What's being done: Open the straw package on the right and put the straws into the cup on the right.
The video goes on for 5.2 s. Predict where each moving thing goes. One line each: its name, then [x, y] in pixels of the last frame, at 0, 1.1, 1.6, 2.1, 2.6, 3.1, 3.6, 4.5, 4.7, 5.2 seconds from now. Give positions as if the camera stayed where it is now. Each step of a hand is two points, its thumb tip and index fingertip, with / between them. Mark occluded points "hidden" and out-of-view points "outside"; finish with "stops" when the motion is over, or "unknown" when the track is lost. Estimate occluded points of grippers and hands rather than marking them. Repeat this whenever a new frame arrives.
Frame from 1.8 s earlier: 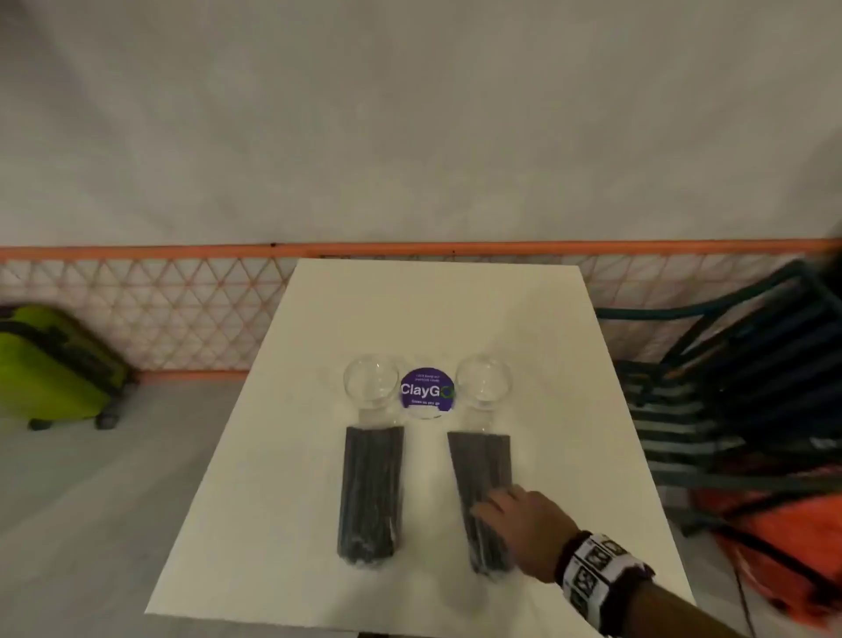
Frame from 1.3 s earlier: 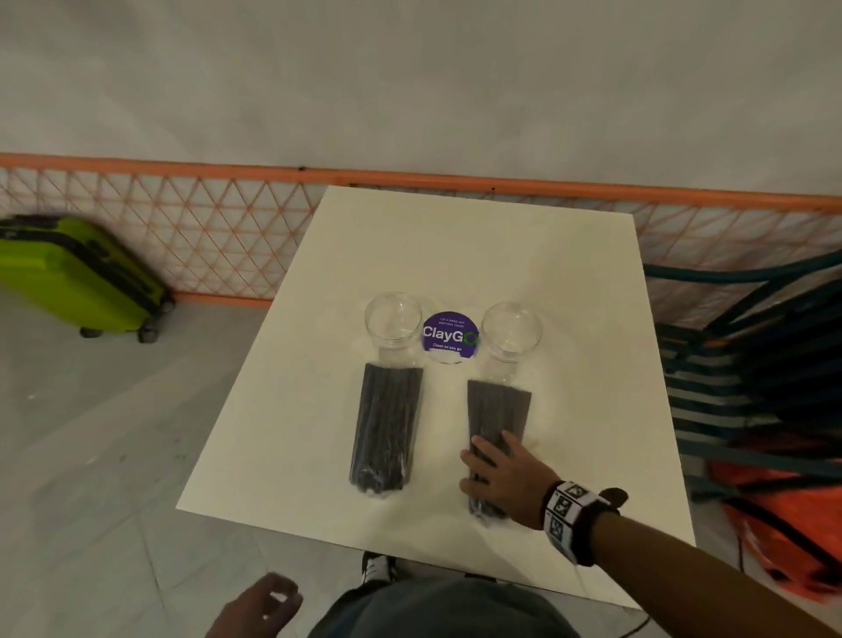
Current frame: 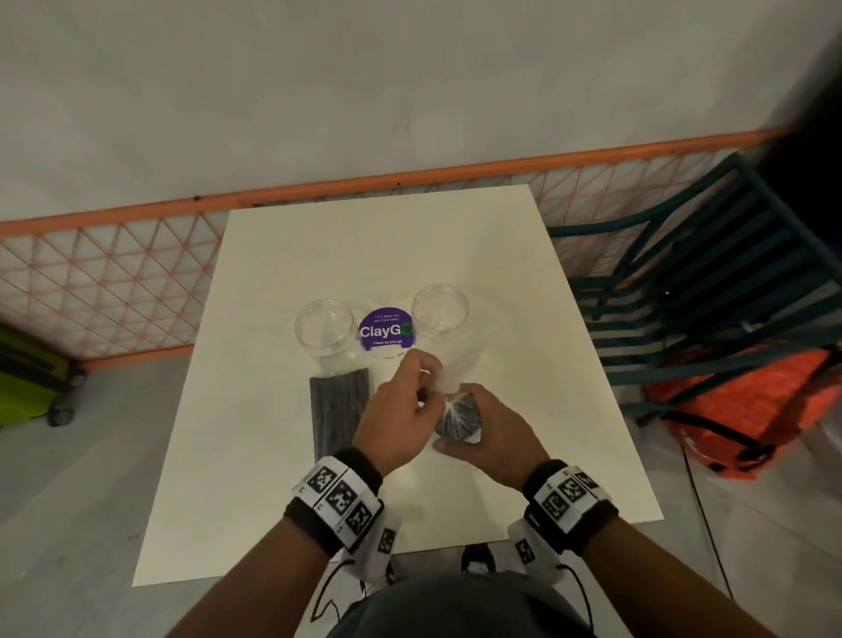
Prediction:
bundle of black straws: [459, 418] [453, 423] [452, 402] [455, 401] [450, 412] [439, 412] [456, 417] [457, 413] [460, 417] [469, 407]
clear plastic straw wrapper: [454, 410] [455, 393] [459, 378] [468, 382] [448, 382] [434, 378] [462, 386] [455, 428] [458, 435] [462, 428]
left hand: [440, 392]/[440, 377] [473, 342]/[462, 336] [441, 345]/[488, 323] [456, 420]/[442, 360] [454, 421]/[442, 378] [433, 419]/[432, 404] [451, 428]/[444, 401] [449, 435]/[437, 387] [441, 433]/[446, 414] [433, 442]/[451, 419]
right hand: [433, 446]/[450, 395] [457, 428]/[476, 366] [442, 431]/[457, 377] [436, 418]/[448, 388] [436, 421]/[457, 376] [445, 430]/[453, 380] [450, 445]/[457, 404] [442, 441]/[456, 417] [443, 449]/[456, 411] [437, 433]/[451, 410]

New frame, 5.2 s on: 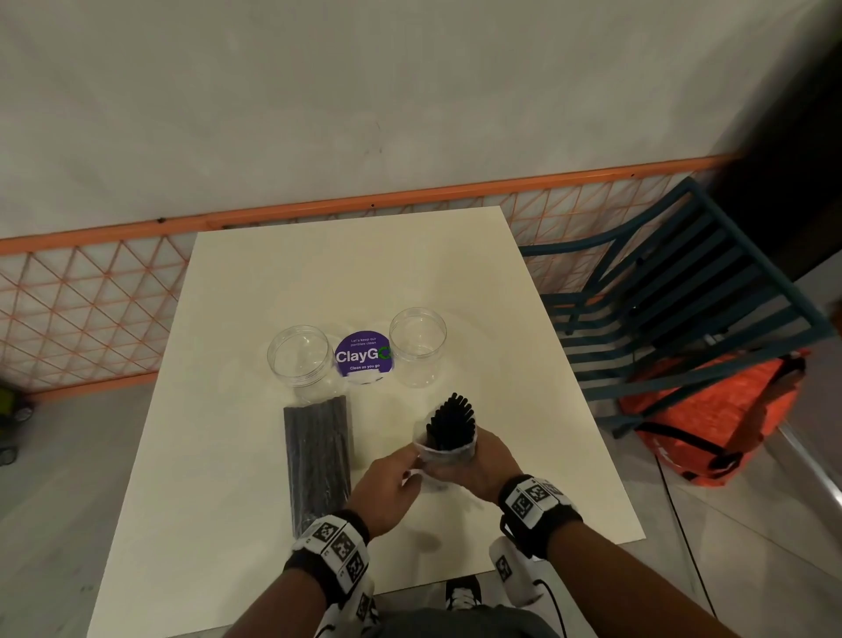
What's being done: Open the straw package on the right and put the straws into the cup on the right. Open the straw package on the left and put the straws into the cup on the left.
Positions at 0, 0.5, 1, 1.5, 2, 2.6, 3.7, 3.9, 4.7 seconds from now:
bundle of black straws: [450, 431] [441, 443] [433, 428] [411, 419] [385, 400] [455, 264] [428, 328] stops
clear plastic straw wrapper: [443, 456] [441, 465] [428, 435] [398, 443] [367, 409] [474, 213] [611, 288] [535, 350] [489, 389]
left hand: [415, 473]/[433, 447] [441, 497]/[431, 461] [444, 478]/[425, 428] [421, 467]/[425, 438] [351, 359]/[401, 370] [345, 454]/[346, 456] [290, 493]/[290, 490] [293, 500]/[293, 496] [313, 520]/[296, 501]
right hand: [418, 463]/[432, 437] [414, 460]/[428, 438] [404, 451]/[406, 437] [430, 432]/[388, 387] [376, 400]/[369, 350] [426, 253]/[443, 240] [543, 307]/[542, 310] [502, 387]/[509, 395] [500, 415]/[524, 400]

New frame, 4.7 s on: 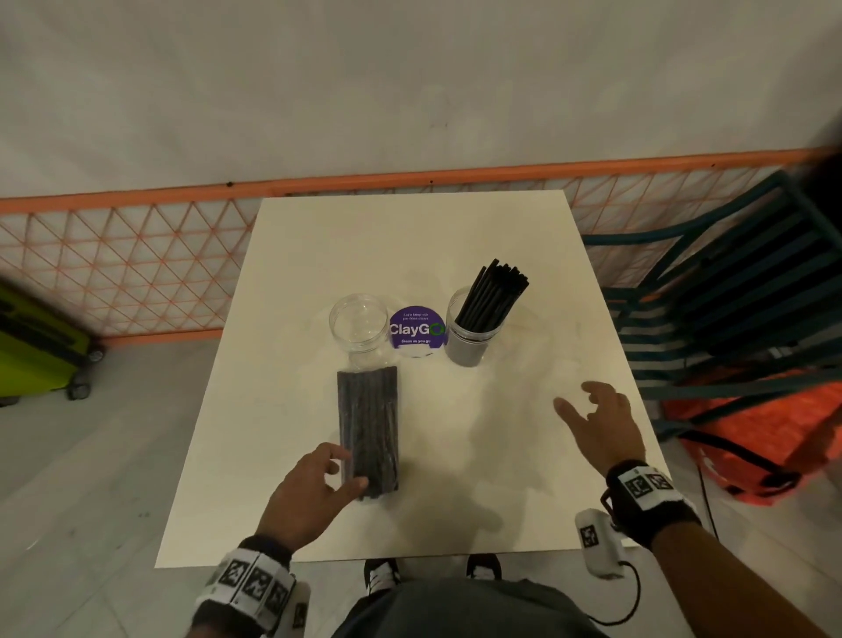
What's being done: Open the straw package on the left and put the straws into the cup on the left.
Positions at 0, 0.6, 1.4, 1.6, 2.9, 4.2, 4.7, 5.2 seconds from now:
bundle of black straws: [370, 431] [361, 431] [371, 416] [349, 391] [349, 406] [364, 408] [370, 406] [367, 398]
clear plastic straw wrapper: [370, 425] [358, 424] [357, 423] [336, 395] [340, 384] [345, 387] [361, 385] [364, 376]
left hand: [367, 478]/[351, 459] [373, 475]/[352, 452] [375, 450]/[376, 454] [368, 406]/[354, 414] [344, 349]/[365, 311] [374, 433]/[356, 426] [376, 439]/[363, 410] [389, 448]/[363, 393]
right hand: [555, 401]/[580, 389] [396, 490]/[412, 463] [405, 392]/[403, 401] [395, 395]/[405, 380] [384, 436]/[386, 372] [374, 432]/[382, 378] [373, 431]/[385, 399] [387, 428]/[393, 395]

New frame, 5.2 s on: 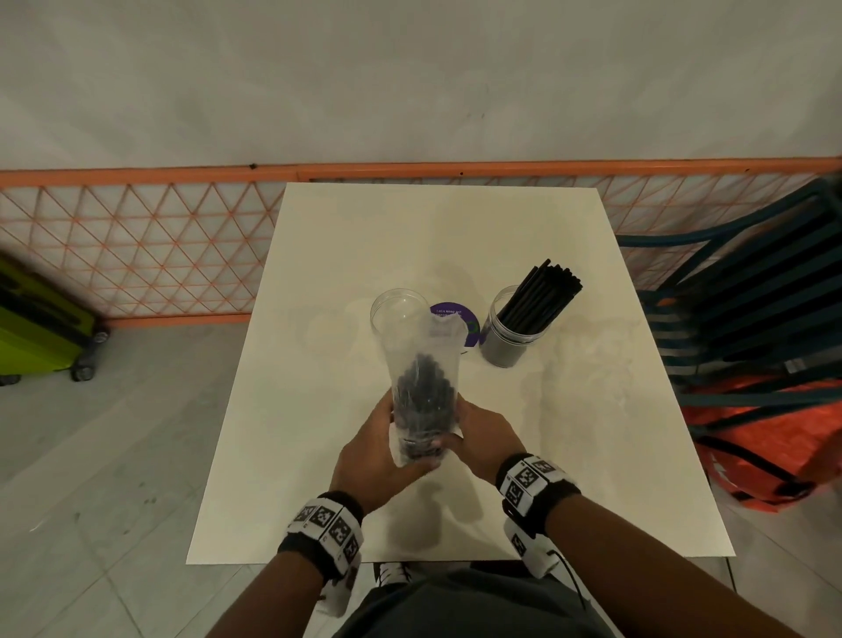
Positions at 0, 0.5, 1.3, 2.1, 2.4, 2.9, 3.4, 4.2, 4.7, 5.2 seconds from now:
bundle of black straws: [424, 401] [436, 405] [430, 407] [404, 391] [410, 403] [384, 368] [448, 249] [430, 277] [419, 290] [411, 317]
clear plastic straw wrapper: [424, 379] [432, 418] [424, 436] [403, 412] [403, 435] [379, 380] [466, 206] [449, 231] [431, 246] [446, 249]
left hand: [440, 452]/[410, 394] [430, 437]/[418, 401] [427, 446]/[418, 412] [426, 433]/[429, 416] [420, 442]/[430, 411] [318, 308]/[405, 350] [381, 236]/[412, 249] [327, 423]/[327, 427] [344, 445]/[345, 445] [358, 457]/[360, 455]
right hand: [434, 431]/[438, 396] [444, 434]/[445, 401] [411, 440]/[426, 402] [413, 452]/[424, 386] [421, 400]/[374, 377] [390, 378]/[389, 342] [416, 241]/[446, 222] [409, 273]/[431, 255] [387, 288]/[423, 264] [447, 240]/[445, 237]

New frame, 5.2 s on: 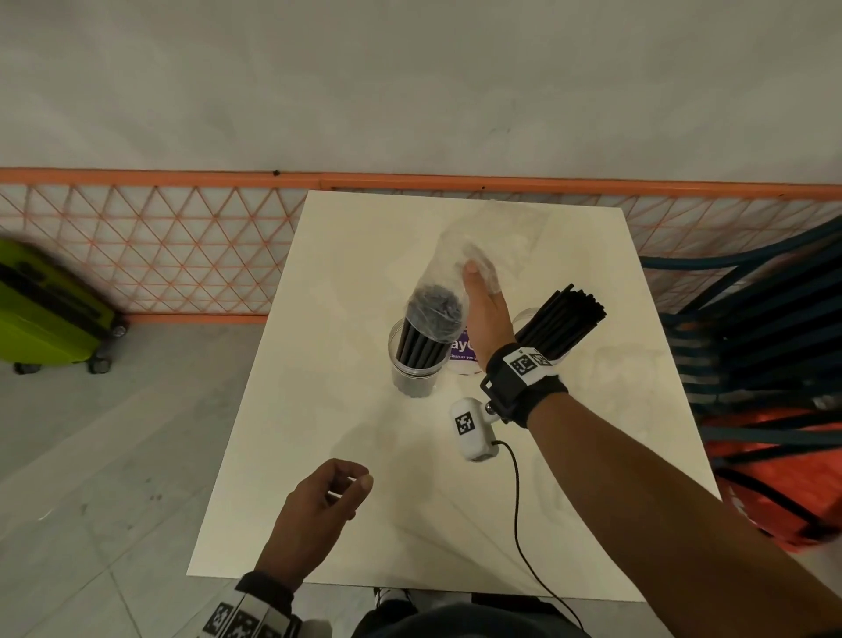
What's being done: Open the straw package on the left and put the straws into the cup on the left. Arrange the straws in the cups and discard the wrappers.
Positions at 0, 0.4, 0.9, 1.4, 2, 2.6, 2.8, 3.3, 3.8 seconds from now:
clear plastic straw wrapper: [467, 270] [551, 268] hidden hidden hidden hidden hidden hidden hidden
left hand: [367, 480]/[368, 477] [384, 473]/[384, 472] [408, 421]/[404, 418] [441, 354]/[391, 299] [440, 337]/[425, 305] [442, 340]/[428, 306] [442, 350]/[427, 306] [440, 341]/[428, 314] [444, 351]/[426, 318]
right hand: [469, 261]/[466, 257] [571, 252]/[555, 244] [589, 431]/[593, 457] [549, 393]/[556, 380] [414, 333]/[427, 293] [416, 333]/[436, 289] [413, 338]/[440, 282] [404, 338]/[429, 283] [415, 338]/[444, 279]

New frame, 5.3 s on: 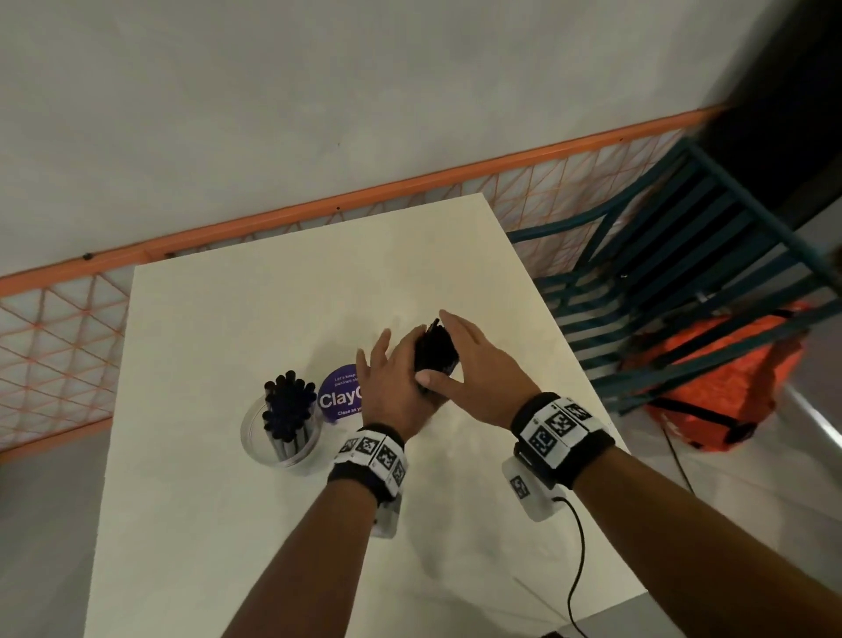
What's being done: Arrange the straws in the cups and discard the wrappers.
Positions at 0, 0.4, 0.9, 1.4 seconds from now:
left hand: [448, 380]/[421, 326] [436, 377]/[419, 335] [447, 379]/[418, 330] [436, 441]/[405, 408]
right hand: [420, 371]/[444, 310] [416, 377]/[443, 314] [412, 367]/[434, 310] [503, 462]/[512, 388]

